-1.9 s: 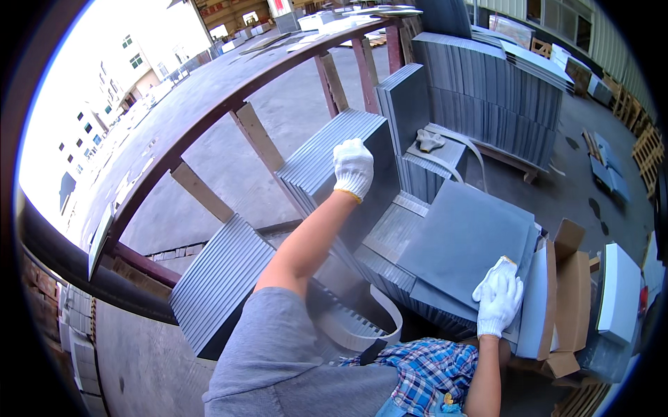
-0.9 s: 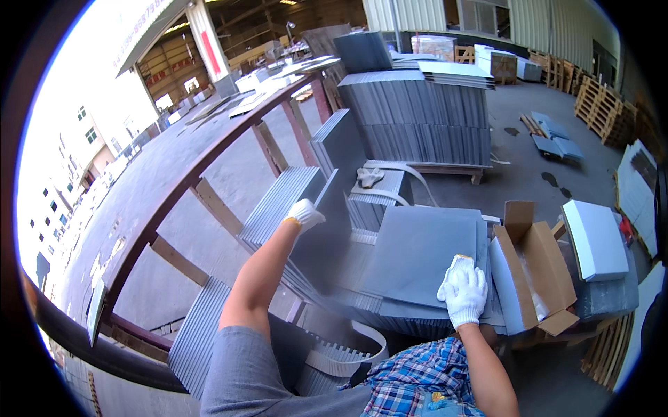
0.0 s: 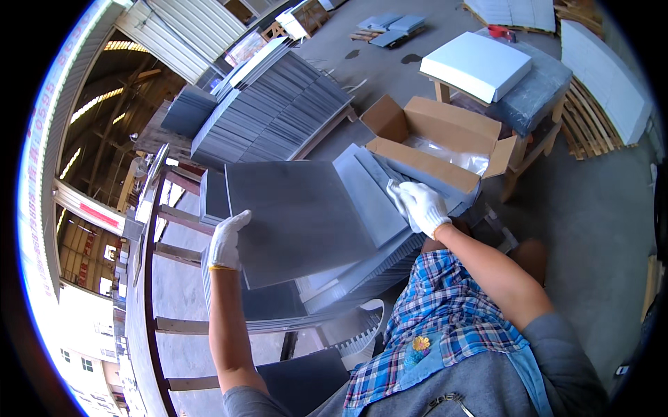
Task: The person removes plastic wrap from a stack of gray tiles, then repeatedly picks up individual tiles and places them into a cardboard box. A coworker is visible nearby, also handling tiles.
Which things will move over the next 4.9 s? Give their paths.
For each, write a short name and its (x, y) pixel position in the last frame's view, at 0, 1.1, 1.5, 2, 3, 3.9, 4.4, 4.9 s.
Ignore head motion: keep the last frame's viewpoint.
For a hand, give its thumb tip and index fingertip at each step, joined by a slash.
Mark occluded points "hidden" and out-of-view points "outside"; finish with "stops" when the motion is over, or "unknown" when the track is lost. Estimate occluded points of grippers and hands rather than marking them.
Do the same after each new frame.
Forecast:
loose white work glove: (400, 198) (357, 233) (371, 177) (299, 201) (329, 261) (370, 228) (364, 215) (366, 213)
gray square tile: (296, 220) (342, 222) stops
gray square tile: (271, 300) (271, 300) (271, 300) (271, 300) (271, 300) (271, 300) (271, 300) (251, 275)
left hand: (245, 213)/(252, 216) (353, 225)/(334, 208) (371, 177)/(360, 168) (299, 201)/(294, 199) (331, 267)/(320, 257) (366, 235)/(351, 225) (272, 249)/(260, 245) (237, 278)/(225, 280)
right hand: (400, 195)/(402, 193) (365, 214)/(367, 201) (401, 198)/(403, 186) (398, 201)/(400, 190) (401, 199)/(404, 189) (389, 205)/(393, 182) (363, 242)/(351, 219) (365, 235)/(358, 210)

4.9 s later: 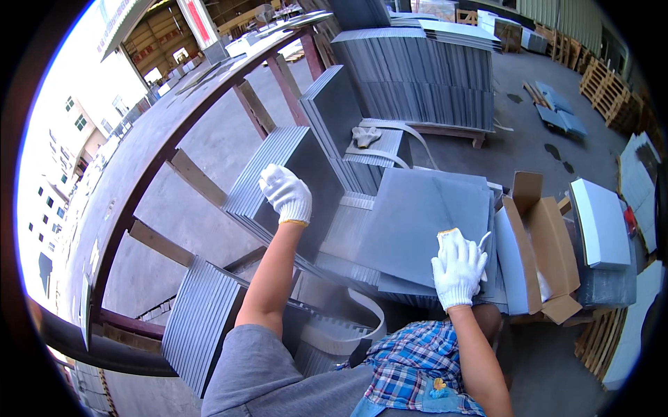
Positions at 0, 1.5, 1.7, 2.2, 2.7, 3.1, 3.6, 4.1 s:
loose white work glove: (457, 246) (455, 245) (455, 245) (469, 257) (485, 254) (435, 262) (466, 265) (480, 195)
gray square tile: (315, 195) (310, 199) (296, 189) (385, 182) (405, 210) (398, 223) (421, 233) (421, 233)
left hand: (292, 180)/(280, 172) (305, 177)/(295, 175) (284, 155)/(282, 158) (371, 125)/(372, 131) (374, 168)/(374, 176) (368, 202)/(353, 202) (456, 276)/(474, 248) (478, 203)/(476, 188)
right hand: (437, 260)/(454, 237) (437, 258)/(449, 244) (435, 256)/(448, 242) (462, 261)/(462, 249) (479, 265)/(486, 251) (428, 274)/(437, 256) (478, 265)/(491, 253) (475, 262)/(484, 253)

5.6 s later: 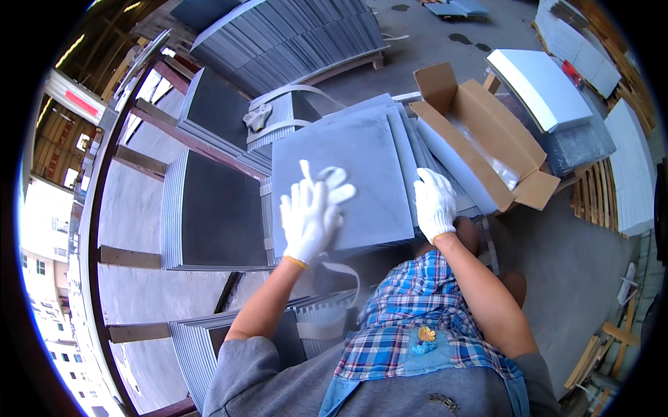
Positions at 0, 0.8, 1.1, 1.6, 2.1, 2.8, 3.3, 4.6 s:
loose white work glove: (330, 193) (294, 141) (279, 190) (289, 192) (339, 185) (359, 180) stops
left hand: (333, 207)/(322, 187) (302, 148)/(287, 145) (289, 190)/(277, 170) (293, 182)/(289, 172) (358, 196)/(348, 181) (205, 204)/(188, 206) (195, 201)/(193, 208) (196, 195)/(192, 200)
right hand: (418, 183)/(421, 171) (418, 184)/(422, 173) (417, 182)/(422, 170) (412, 188)/(422, 163) (379, 191)/(385, 156) (350, 208)/(347, 186) (349, 209)/(347, 187) (342, 205)/(345, 186)

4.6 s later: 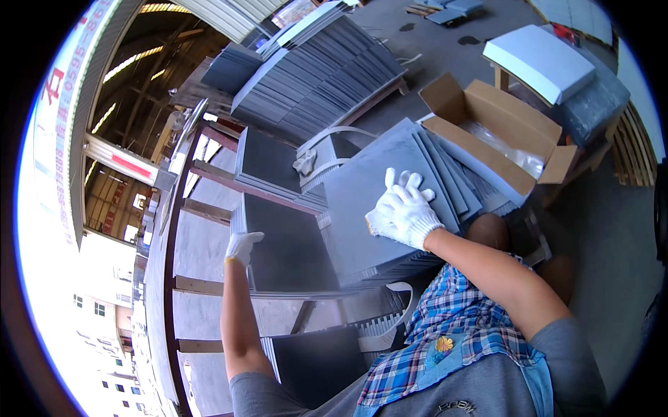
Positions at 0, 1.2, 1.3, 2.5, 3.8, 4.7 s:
loose white work glove: (399, 198) (473, 185) (469, 187) (439, 154) (414, 199) (354, 154)
gray square tile: (287, 248) (373, 174) (372, 178) (386, 193) stops
left hand: (260, 232)/(257, 236) (317, 164)/(324, 166) (323, 175)/(329, 176) (445, 160)/(428, 134) (431, 221)/(416, 190) (369, 156)/(353, 152)
right hand: (383, 224)/(383, 207) (466, 189)/(469, 181) (459, 192)/(461, 179) (468, 181)/(468, 176) (452, 190)/(456, 173) (455, 190)/(458, 172)

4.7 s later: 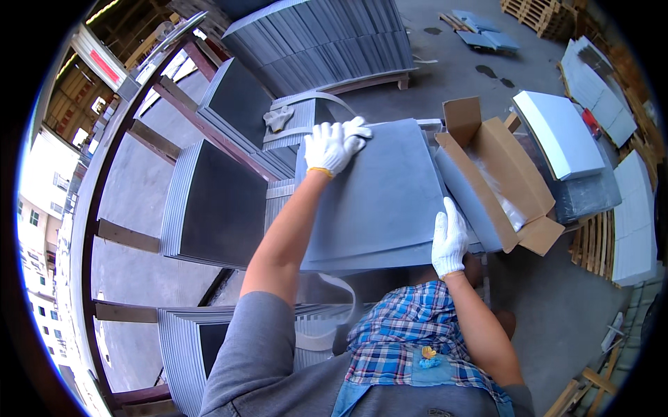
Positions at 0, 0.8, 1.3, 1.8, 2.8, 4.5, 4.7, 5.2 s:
loose white work glove: (350, 136) (408, 181) (384, 189) (387, 186) (382, 186) (382, 186) (382, 186) (396, 192)
gray square tile: (213, 346) (213, 346) (213, 346) (247, 377) (251, 381) (308, 254) (313, 250) (315, 249)
left hand: (357, 140)/(341, 129) (414, 190)/(405, 167) (254, 293)/(242, 289) (208, 324)/(197, 319) (294, 397)/(298, 400) (255, 276)/(265, 274) (262, 274)/(275, 273) (260, 272)/(272, 274)
right hand: (440, 215)/(449, 198) (423, 199)/(430, 175) (382, 201)/(385, 178) (384, 195)/(384, 175) (218, 342)/(200, 338) (333, 197)/(357, 175) (333, 194)/(347, 181) (395, 190)/(394, 184)

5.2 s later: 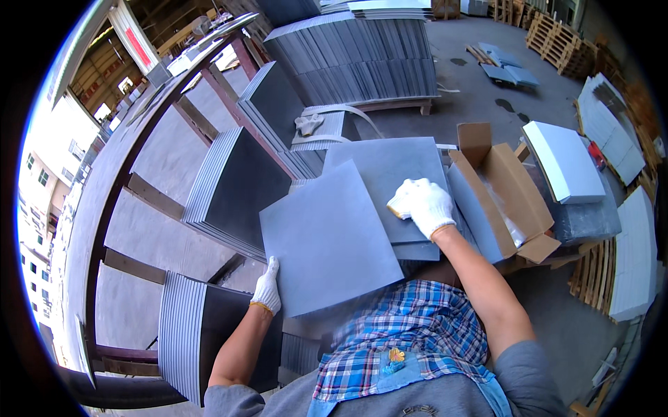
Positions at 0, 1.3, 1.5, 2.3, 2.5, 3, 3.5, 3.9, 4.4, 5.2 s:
loose white work glove: (408, 199) (338, 157) (317, 186) (408, 185) (418, 180) (415, 171) (282, 238) (244, 283) (266, 289) (294, 305)
gray square tile: (330, 240) (362, 198) stops
gray square tile: (223, 328) (223, 328) (223, 328) (223, 328) (223, 328) (223, 328) (223, 367) (218, 362) (237, 370) (256, 342)
left hand: (274, 256)/(283, 262) (299, 189)/(318, 204) (281, 196)/(306, 194) (282, 257)/(286, 258) (262, 261)/(264, 257) (231, 279)/(220, 270) (226, 294)/(207, 287) (221, 293)/(205, 285) (238, 301)/(221, 291) (240, 346)/(230, 345)
right hand: (408, 196)/(407, 191) (327, 159)/(331, 150) (300, 194)/(303, 179) (396, 192)/(399, 176) (411, 179)/(415, 171) (411, 163)/(411, 153) (276, 230)/(265, 221) (233, 282)/(213, 275) (246, 298)/(237, 288) (278, 316)/(280, 300)

